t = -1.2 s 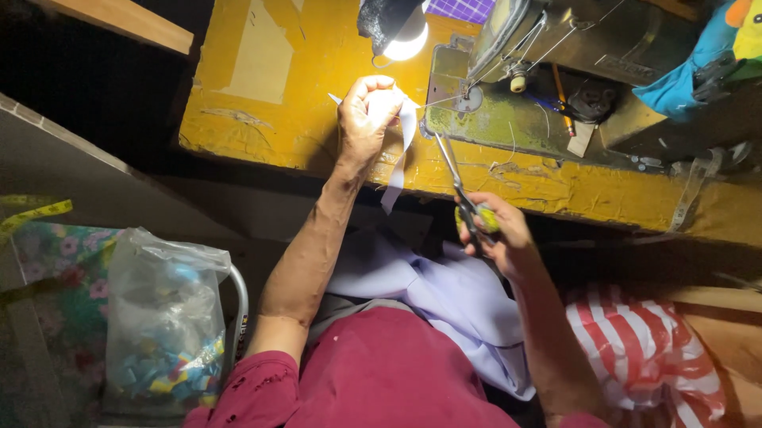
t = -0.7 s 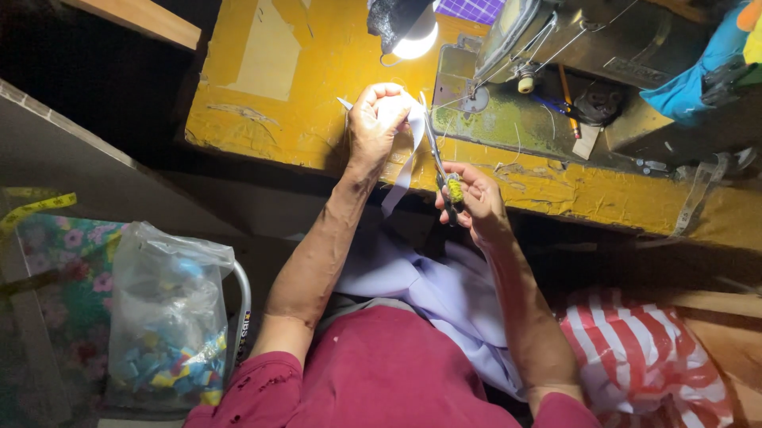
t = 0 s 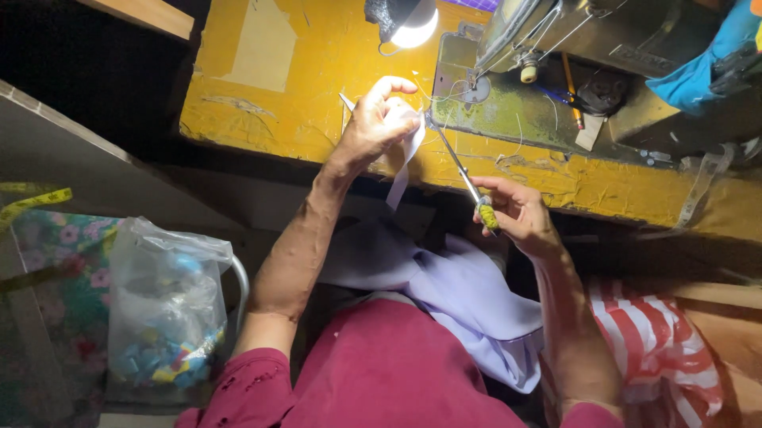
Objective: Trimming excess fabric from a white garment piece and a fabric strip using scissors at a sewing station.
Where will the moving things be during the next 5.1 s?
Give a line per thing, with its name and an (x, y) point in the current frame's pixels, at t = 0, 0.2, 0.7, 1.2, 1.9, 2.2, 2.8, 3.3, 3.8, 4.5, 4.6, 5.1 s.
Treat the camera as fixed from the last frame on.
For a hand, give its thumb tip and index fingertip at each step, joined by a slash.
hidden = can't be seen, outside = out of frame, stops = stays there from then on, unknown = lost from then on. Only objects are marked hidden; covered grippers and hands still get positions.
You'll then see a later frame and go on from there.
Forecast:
scissors with yellow-wrapped handles: (469, 183) (473, 188) (469, 191) (554, 171) (593, 158) stops
long white fabric strip: (413, 133) (414, 142) (412, 149) (397, 196) (393, 181) (394, 165) (422, 173) (417, 169) (421, 172) (484, 154) (502, 156) (524, 203)
left hand: (416, 124)/(411, 91) (420, 137)/(424, 103) (419, 153)/(429, 116) (401, 199)/(412, 190) (383, 158)/(387, 152) (382, 148)/(384, 145) (395, 155)/(396, 146) (401, 163)/(403, 150) (410, 175)/(410, 165) (383, 144)/(381, 145) (389, 135)/(386, 142) (390, 122)/(397, 125)
right hand: (483, 216)/(472, 182) (497, 222)/(476, 187) (491, 224)/(475, 189) (561, 209)/(568, 183) (417, 195)/(406, 173) (407, 179)/(400, 155) (416, 186)/(426, 161) (433, 165)/(432, 168) (438, 172)/(439, 170) (552, 159)/(552, 166) (570, 168)/(570, 173) (686, 297)/(681, 294)

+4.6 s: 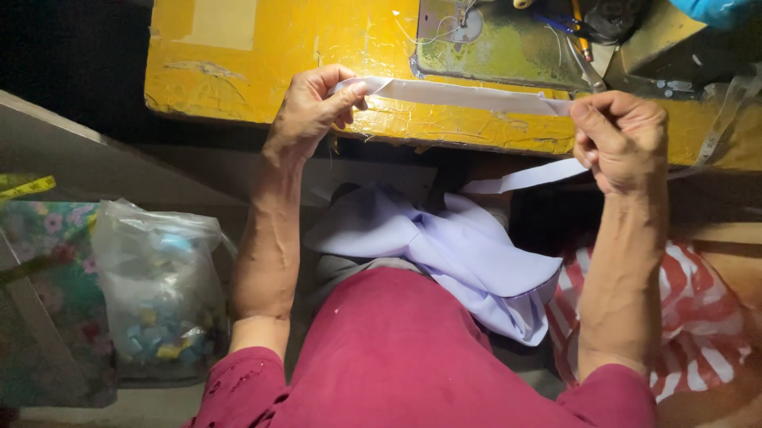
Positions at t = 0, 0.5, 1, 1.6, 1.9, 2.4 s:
scissors with yellow-wrapped handles: (594, 80) (594, 80) (594, 80) (594, 80) (594, 80) (597, 122)
long white fabric strip: (494, 100) (523, 152) (481, 179) (454, 176) (446, 181) (448, 160)
left hand: (366, 87)/(364, 95) (367, 71)/(375, 74) (477, 128)/(489, 127) (473, 139)/(475, 144) (468, 106)/(465, 117) (428, 67)/(419, 83)
right hand: (573, 106)/(574, 113) (704, 240)/(699, 238) (496, 168)/(504, 140) (481, 113)/(489, 122) (529, 97)/(530, 96) (623, 147)/(626, 141)

